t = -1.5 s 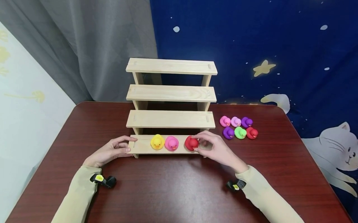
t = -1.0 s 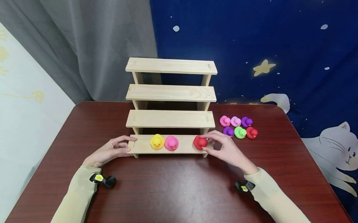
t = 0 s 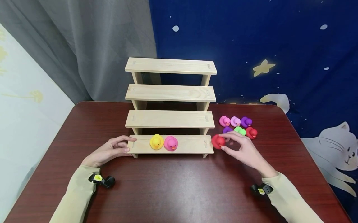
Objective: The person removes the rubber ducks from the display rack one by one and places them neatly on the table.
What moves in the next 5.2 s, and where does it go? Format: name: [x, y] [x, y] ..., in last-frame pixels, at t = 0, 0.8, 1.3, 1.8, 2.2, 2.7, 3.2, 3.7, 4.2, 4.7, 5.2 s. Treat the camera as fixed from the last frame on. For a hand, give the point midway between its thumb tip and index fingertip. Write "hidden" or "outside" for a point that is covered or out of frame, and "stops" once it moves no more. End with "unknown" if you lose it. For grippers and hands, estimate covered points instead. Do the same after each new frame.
red rubber duck: [218, 142] [226, 144] [229, 146] stops
right hand: [218, 143] [226, 146] [229, 147] [232, 147] [232, 144] [226, 140] [211, 141] [194, 143] [181, 145] [169, 143] [168, 144]

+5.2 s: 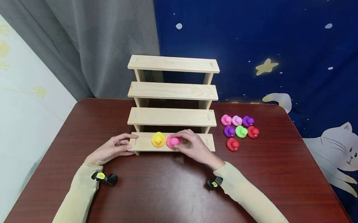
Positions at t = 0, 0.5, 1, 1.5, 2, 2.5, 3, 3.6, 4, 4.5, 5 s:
pink rubber duck: [173, 141] [181, 143] [194, 143] [208, 144] [225, 142] [242, 140] [248, 141] [247, 145] stops
right hand: [170, 142] [179, 143] [193, 144] [205, 145] [224, 144] [241, 140] [247, 140] [245, 143] [243, 144] [247, 139] [233, 134]

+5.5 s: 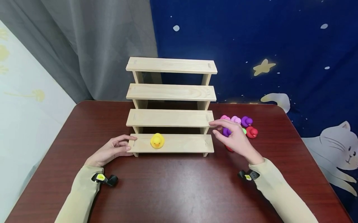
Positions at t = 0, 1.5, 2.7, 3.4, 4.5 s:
yellow rubber duck: [157, 141] [157, 141] [168, 142] [183, 143] [215, 142]
right hand: [209, 129] [158, 140] [166, 142] [183, 144] [215, 145]

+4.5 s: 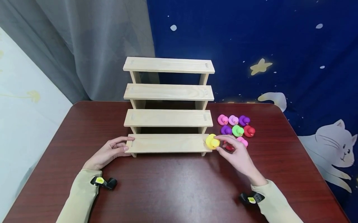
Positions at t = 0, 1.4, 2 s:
yellow rubber duck: [213, 142] [245, 139] [255, 140]
right hand: [213, 144] [247, 140] [257, 142]

